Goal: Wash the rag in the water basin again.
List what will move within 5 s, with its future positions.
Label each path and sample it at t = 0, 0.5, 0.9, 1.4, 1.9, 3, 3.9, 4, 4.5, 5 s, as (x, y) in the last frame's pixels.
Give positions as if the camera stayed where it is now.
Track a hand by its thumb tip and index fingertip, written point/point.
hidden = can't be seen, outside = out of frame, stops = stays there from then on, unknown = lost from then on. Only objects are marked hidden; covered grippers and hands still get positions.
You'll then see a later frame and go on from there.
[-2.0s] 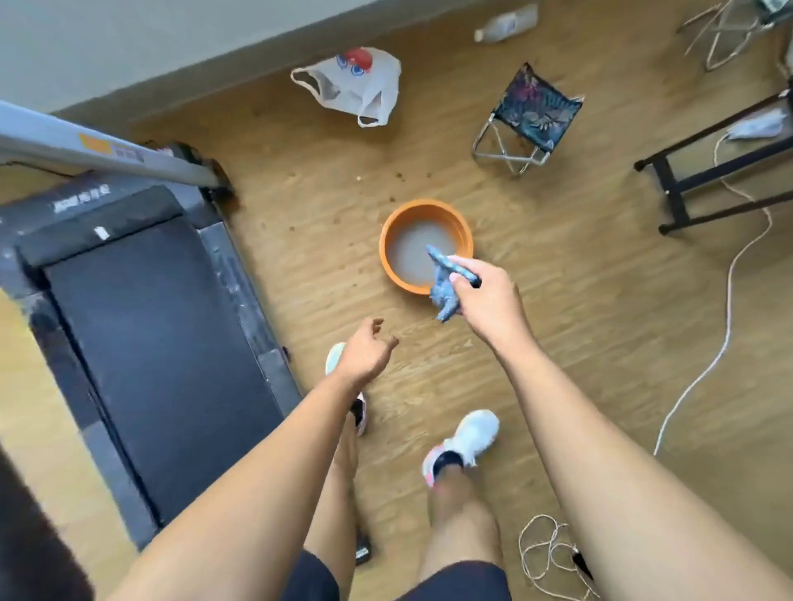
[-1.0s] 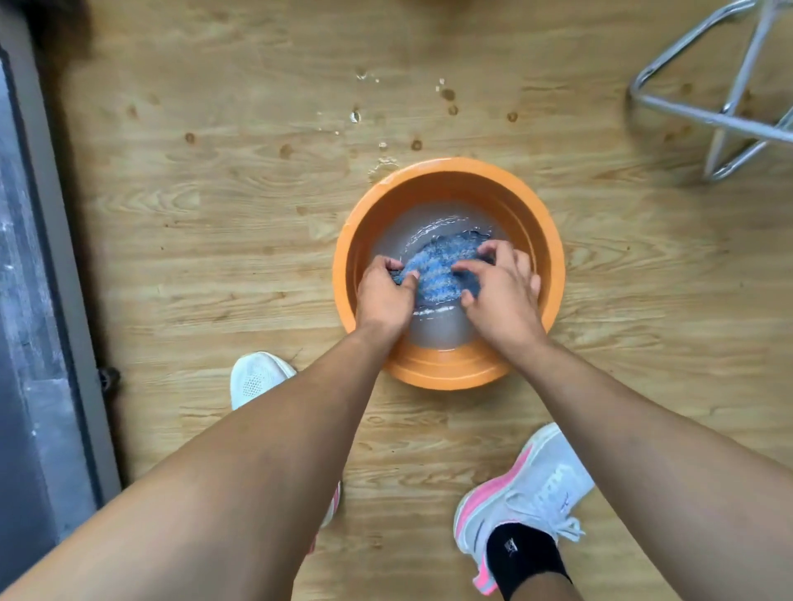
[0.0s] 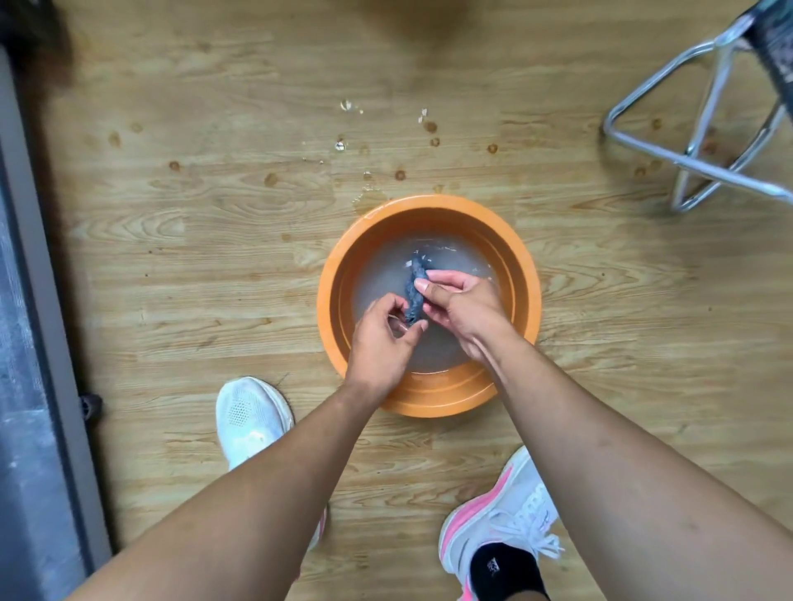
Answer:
blue-grey rag: (415, 291) (420, 289) (420, 319) (414, 300) (416, 278) (410, 315) (423, 321) (425, 315) (420, 315) (419, 309)
left hand: (423, 325)/(410, 317) (419, 309)/(413, 304) (418, 321)/(419, 320) (400, 293)/(393, 293) (414, 276)/(427, 294) (400, 285)/(418, 307) (406, 291)/(422, 310) (408, 283)/(422, 312) (403, 292)/(410, 304) (402, 279)/(407, 313)
right hand: (417, 285)/(422, 278) (422, 314)/(421, 307) (433, 324)/(433, 319) (413, 296)/(433, 292) (413, 278)/(413, 285) (409, 287)/(412, 294) (412, 290)/(416, 299) (422, 288)/(428, 298) (405, 276)/(410, 293) (428, 267)/(433, 283)

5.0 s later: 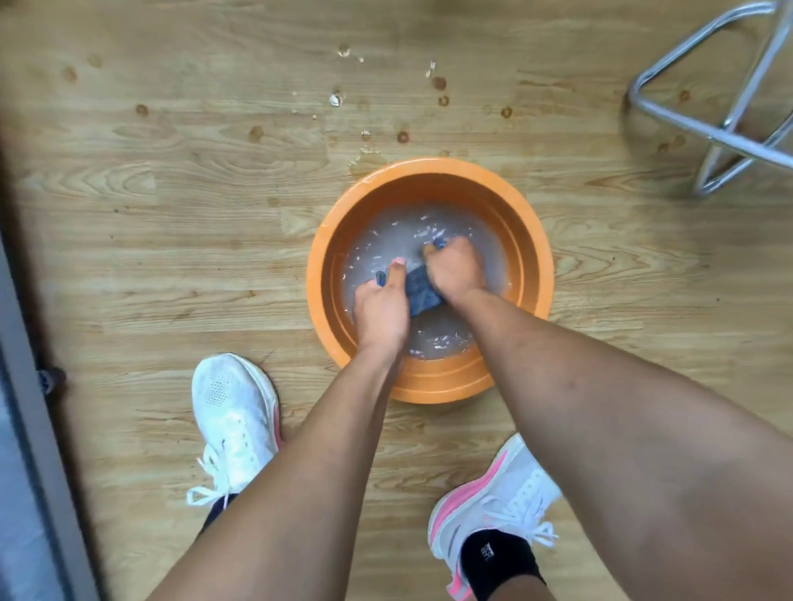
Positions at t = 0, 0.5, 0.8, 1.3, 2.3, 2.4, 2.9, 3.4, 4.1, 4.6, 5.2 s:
blue-grey rag: (420, 288) (420, 296) (407, 300) (417, 280) (428, 270) (416, 291) (419, 282) (416, 300) (431, 289) (467, 307) (468, 317)
left hand: (404, 253)/(408, 291) (414, 261)/(421, 284) (399, 267)/(404, 301) (409, 262)/(403, 260) (420, 255)/(416, 274) (406, 262)/(416, 281) (370, 267)/(366, 264) (396, 272)/(411, 293) (412, 295)/(417, 290) (448, 326)/(437, 294) (396, 372)/(437, 336)
right hand: (431, 242)/(434, 260) (416, 252)/(415, 269) (401, 270)/(404, 285) (419, 243)/(419, 253) (409, 255)/(421, 286) (410, 254)/(424, 275) (460, 256)/(458, 252) (410, 263)/(417, 271) (437, 258)/(426, 282) (476, 288)/(464, 276) (464, 264)/(467, 298)

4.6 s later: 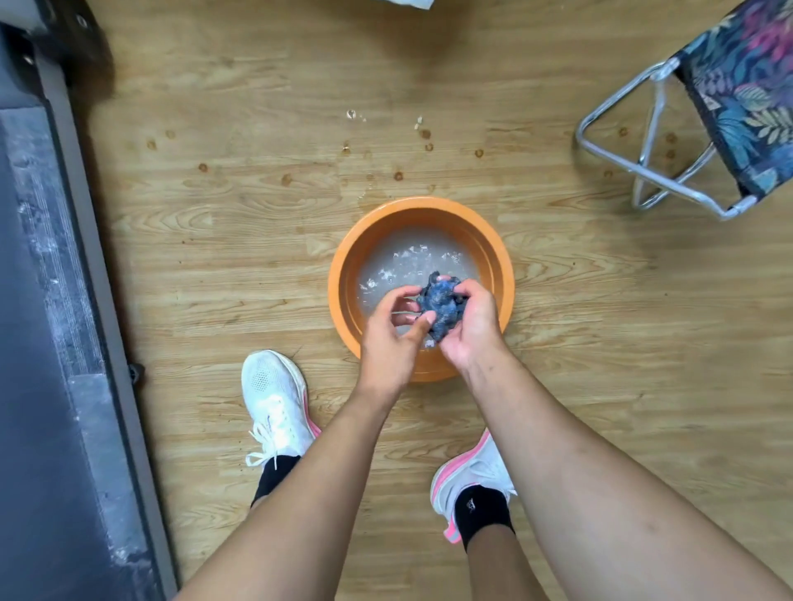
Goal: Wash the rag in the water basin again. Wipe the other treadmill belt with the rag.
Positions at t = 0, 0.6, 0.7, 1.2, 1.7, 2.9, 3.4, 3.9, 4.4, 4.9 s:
blue-grey rag: (441, 305) (444, 312) (439, 321) (425, 313) (408, 305) hidden (368, 275) hidden hidden hidden
left hand: (427, 318)/(419, 296) (391, 350)/(419, 325) (382, 355)/(403, 332) (379, 339)/(393, 322) (433, 283)/(429, 300) (405, 304)/(412, 331) (240, 376)/(268, 368) unknown
right hand: (449, 291)/(439, 283) (441, 274)/(441, 299) (433, 274)/(435, 296) (445, 268)/(443, 290) (461, 264)/(390, 304) (421, 302)/(424, 300) (297, 307)/(358, 300) unknown

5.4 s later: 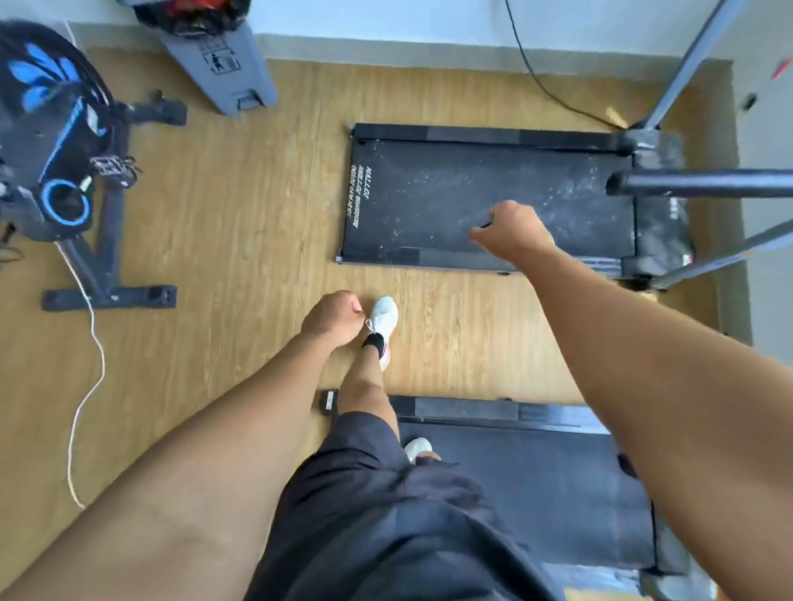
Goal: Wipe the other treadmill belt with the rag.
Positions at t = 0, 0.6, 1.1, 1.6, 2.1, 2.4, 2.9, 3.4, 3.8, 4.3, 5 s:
blue-grey rag: (486, 226) (588, 115) (702, 24) (725, 21) outside outside outside outside outside outside outside
left hand: (353, 314)/(361, 319) (559, 34)/(562, 42) (611, 6)/(610, 6) (718, 17)/(725, 20) outside outside outside outside outside outside outside
right hand: (484, 235)/(495, 238) (573, 120)/(587, 123) (691, 21)/(692, 33) (732, 17)/(727, 24) outside outside outside outside outside outside outside

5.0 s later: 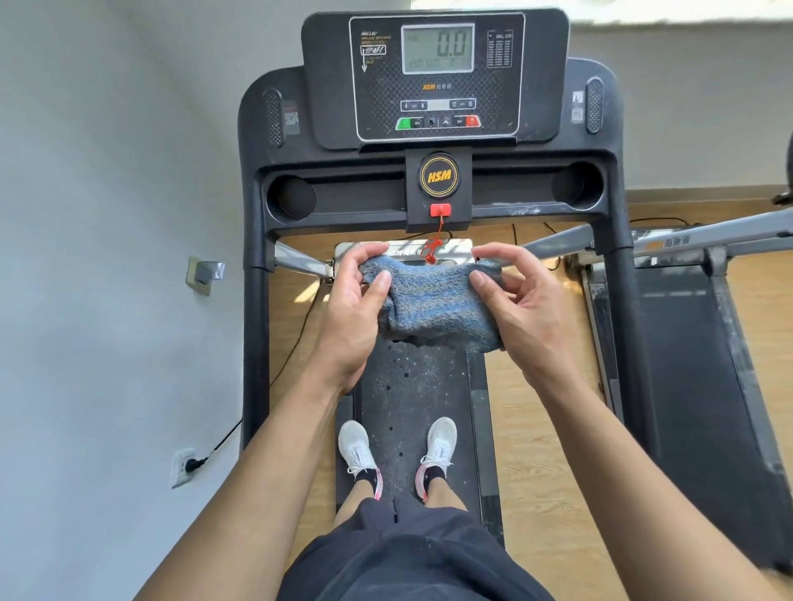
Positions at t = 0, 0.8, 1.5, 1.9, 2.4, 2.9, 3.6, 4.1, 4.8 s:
blue-grey rag: (434, 304) (416, 284) (427, 291) (413, 281) (421, 290) (417, 275) (426, 294) (432, 298) (409, 283)
left hand: (398, 275)/(389, 249) (410, 297)/(378, 226) (396, 294)/(380, 256) (374, 278)/(376, 260) (383, 292)/(384, 278) (389, 262)/(395, 250) (415, 285)/(401, 262) (425, 313)/(405, 267) (404, 282)/(390, 256)
right hand: (476, 275)/(474, 258) (474, 266)/(460, 264) (480, 276)/(476, 254) (472, 292)/(471, 264) (471, 290)/(478, 265) (484, 247)/(487, 245) (476, 268)/(476, 259) (475, 270)/(481, 255) (431, 326)/(431, 321)

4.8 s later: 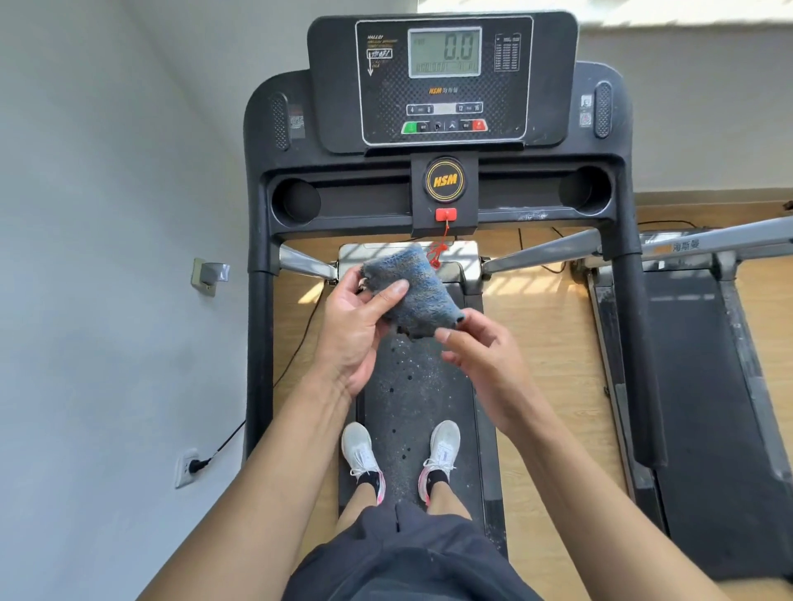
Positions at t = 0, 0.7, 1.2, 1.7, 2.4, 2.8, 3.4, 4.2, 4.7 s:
blue-grey rag: (414, 291) (400, 341) (401, 348) (381, 308) (369, 295) (372, 328) (380, 327) (395, 321) (405, 333)
left hand: (409, 290)/(395, 264) (385, 325)/(386, 318) (389, 347)/(390, 343) (356, 328)/(348, 316) (357, 325)/(348, 312) (355, 324)/(348, 312) (353, 325)/(349, 312) (362, 324)/(348, 312) (362, 325)/(349, 313)
right hand: (436, 335)/(436, 330) (397, 337)/(399, 334) (399, 344)/(404, 341) (381, 310)/(384, 309) (362, 306)/(367, 289) (364, 342)/(369, 324) (377, 348)/(377, 324) (387, 338)/(392, 314) (396, 355)/(401, 330)

